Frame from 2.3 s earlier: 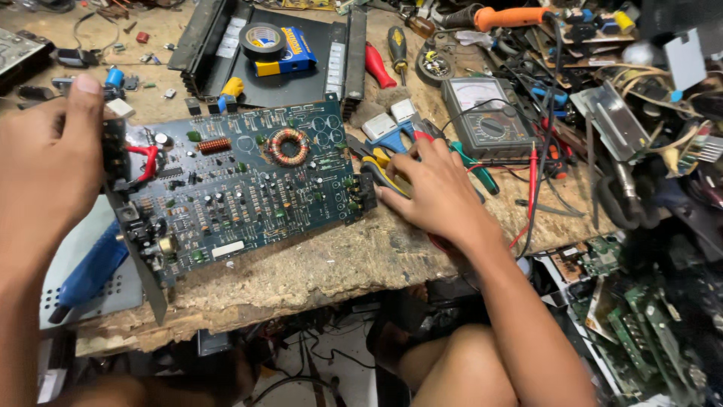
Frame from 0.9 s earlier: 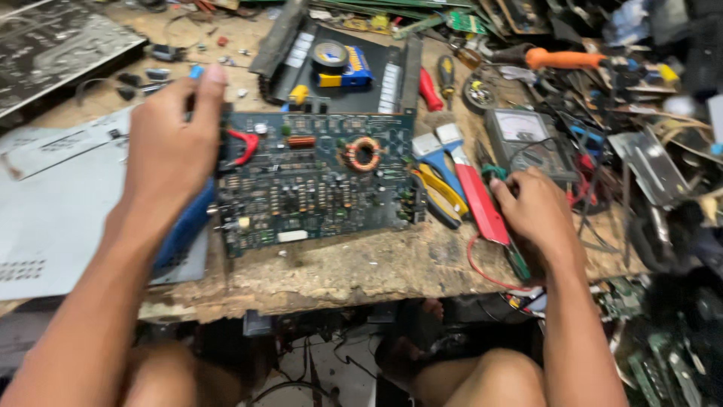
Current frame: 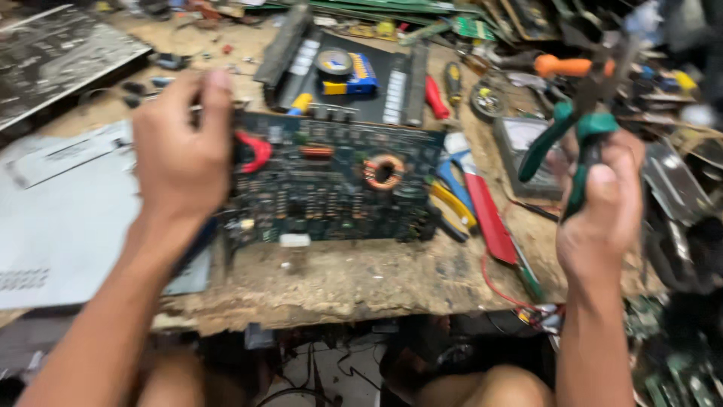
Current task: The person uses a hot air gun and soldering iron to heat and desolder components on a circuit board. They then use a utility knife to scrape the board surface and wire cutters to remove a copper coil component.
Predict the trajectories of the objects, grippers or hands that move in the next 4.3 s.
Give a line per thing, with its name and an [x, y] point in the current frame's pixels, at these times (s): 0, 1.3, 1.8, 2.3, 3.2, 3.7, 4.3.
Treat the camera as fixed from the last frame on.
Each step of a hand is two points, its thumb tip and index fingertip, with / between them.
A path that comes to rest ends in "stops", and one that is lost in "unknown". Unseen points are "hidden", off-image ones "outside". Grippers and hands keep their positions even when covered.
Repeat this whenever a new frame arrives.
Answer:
green amplifier circuit board: [333, 181] [324, 132] [349, 139] [343, 137] [347, 141] [341, 138] [353, 144]
green-handled pliers: [585, 119] [362, 194] [377, 201] [373, 197] [372, 199] [375, 200] [382, 202]
small cylindrical copper coil: [317, 151] hidden [350, 147] [343, 145] [352, 139] [353, 135] [352, 152]
left hand: [217, 75]/[228, 100] [287, 145]/[254, 129] [327, 157]/[280, 133] [314, 147]/[274, 131] [302, 129]/[283, 129] [289, 123]/[275, 130] [312, 145]/[297, 144]
right hand: [603, 165]/[589, 150] [384, 215]/[376, 220] [389, 213]/[359, 220] [386, 213]/[359, 218] [375, 242]/[364, 227] [380, 256]/[358, 222] [390, 253]/[357, 222]

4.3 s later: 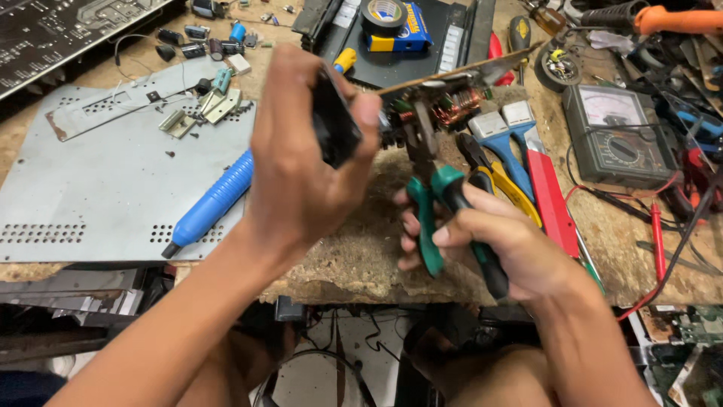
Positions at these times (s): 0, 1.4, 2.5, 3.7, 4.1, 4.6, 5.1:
green amplifier circuit board: [418, 104] [407, 69] [409, 74] [432, 92] [429, 86] stops
green-handled pliers: [435, 179] [414, 128] [429, 166] [435, 162] [445, 153] [413, 168] [426, 171]
small cylindrical copper coil: [411, 115] [394, 59] [392, 62] [428, 95] [412, 91] [403, 105] [421, 101]
left hand: [368, 103]/[347, 102] outside/[313, 22] [323, 1]/[318, 7] [365, 53]/[339, 64] [360, 43]/[344, 53] [352, 32]/[342, 39] [356, 40]/[344, 41]
right hand: [439, 239]/[401, 199] [402, 179]/[402, 159] [416, 207]/[409, 179] [427, 201]/[443, 177] [437, 188]/[464, 152] [443, 224]/[385, 192] [414, 208]/[430, 162]

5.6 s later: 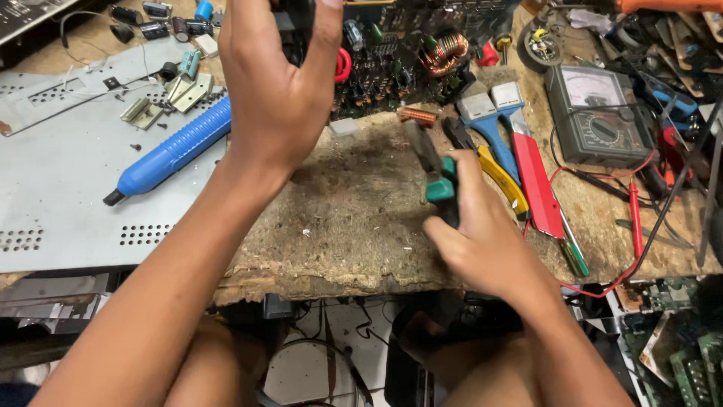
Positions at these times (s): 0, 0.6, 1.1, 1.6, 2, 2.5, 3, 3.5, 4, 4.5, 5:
green amplifier circuit board: [398, 54] [371, 64] [363, 78] stops
green-handled pliers: [441, 183] [466, 206] [445, 207] [441, 203] [425, 212] [416, 217] [430, 204] [415, 205] stops
small cylindrical copper coil: [418, 115] [428, 164] [396, 182] [382, 191] [372, 198] [362, 210] [359, 209] [356, 208] [368, 205] [368, 203] [383, 190]
left hand: outside outside [377, 76]/[365, 38] [338, 175]/[404, 165] [352, 194]/[375, 159] [348, 212]/[353, 196] [352, 207]/[350, 191] [348, 179]/[347, 164] [352, 177]/[335, 151] [352, 173]/[334, 147] [356, 171]/[342, 142]
right hand: [435, 220]/[437, 172] [466, 243]/[456, 175] [459, 243]/[442, 187] [457, 239]/[438, 188] [442, 244]/[439, 204] [436, 255]/[425, 195] [450, 238]/[443, 184] [365, 227]/[365, 183] [367, 211]/[375, 192] [367, 216]/[369, 194] [386, 193]/[388, 182]

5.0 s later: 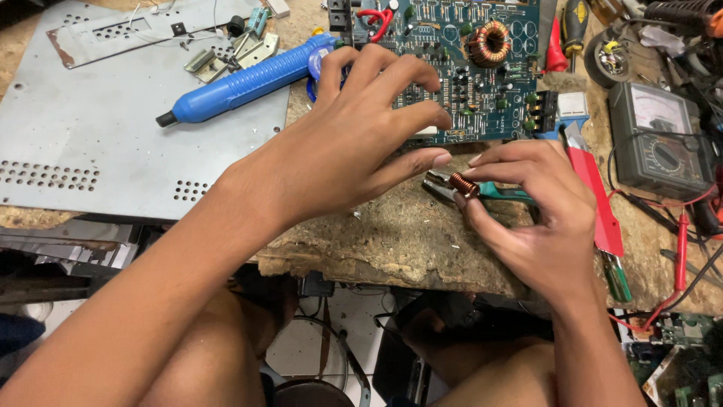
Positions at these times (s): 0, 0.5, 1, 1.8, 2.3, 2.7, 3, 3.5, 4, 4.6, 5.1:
small cylindrical copper coil: [463, 184] [469, 187] [508, 174] [528, 174] [532, 178] [533, 179] [530, 179] [531, 173] [547, 163] [476, 192] [427, 212]
left hand: [444, 160]/[431, 127] [445, 162]/[434, 128] [464, 165]/[473, 119] [525, 175]/[510, 155] [529, 171]/[522, 156] [524, 177]/[526, 157] [526, 176]/[530, 157] [534, 184]/[536, 143] [529, 168]/[528, 136] [514, 154]/[498, 127] [519, 153]/[504, 128]
right hand: [466, 187]/[472, 176] [468, 191]/[475, 186] [497, 173]/[518, 169] [521, 174]/[547, 160] [526, 180]/[554, 161] [530, 180]/[554, 161] [528, 182]/[552, 163] [544, 183]/[553, 158] [562, 175]/[550, 165] [421, 223]/[420, 193] [423, 221]/[426, 192]

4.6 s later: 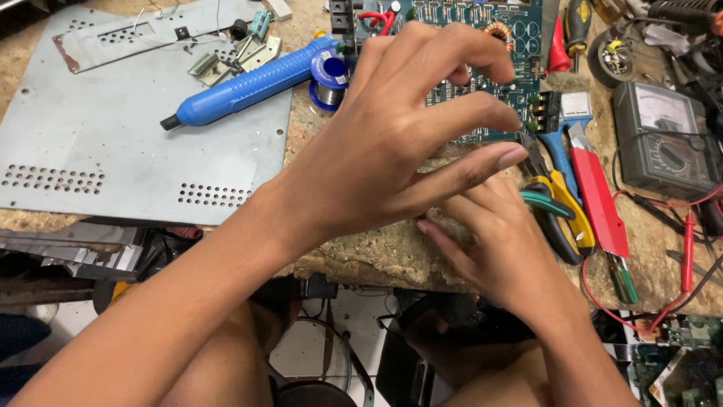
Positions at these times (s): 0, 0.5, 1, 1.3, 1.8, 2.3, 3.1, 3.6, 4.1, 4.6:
small cylindrical copper coil: [479, 193] [429, 213] [483, 195] [477, 199] [477, 207] [501, 196] [565, 178] [560, 193] [576, 188] [571, 182]
left hand: [516, 155]/[501, 128] [522, 154]/[506, 129] [509, 141]/[497, 118] [506, 140]/[496, 123] [510, 138]/[496, 124] [506, 140]/[497, 126] [536, 209]/[538, 143] [577, 205]/[554, 170] [587, 213]/[558, 170] [569, 191]/[558, 165]
right hand: [424, 224]/[422, 194] [425, 222]/[428, 193] [491, 199]/[485, 174] [484, 208]/[485, 184] [474, 221]/[490, 199] [512, 202]/[506, 174] [578, 195]/[562, 162] [568, 209]/[544, 180] [566, 208]/[571, 175] [574, 206]/[577, 176]

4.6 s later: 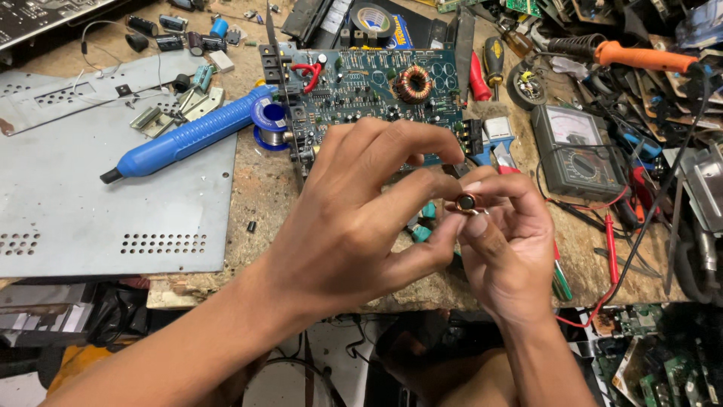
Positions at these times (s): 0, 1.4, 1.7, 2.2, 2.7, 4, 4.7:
small cylindrical copper coil: [465, 202] [460, 194] [506, 192] [490, 195] [492, 194] hidden [251, 5]
left hand: [458, 211]/[446, 191] [437, 215]/[427, 219] [421, 194]/[409, 197] [412, 176]/[415, 157] [432, 176]/[428, 163] unknown
right hand: [474, 222]/[478, 195] [469, 206]/[465, 199] [517, 195]/[501, 215] [500, 208]/[495, 194] [523, 199]/[515, 197] outside [423, 194]/[426, 172]

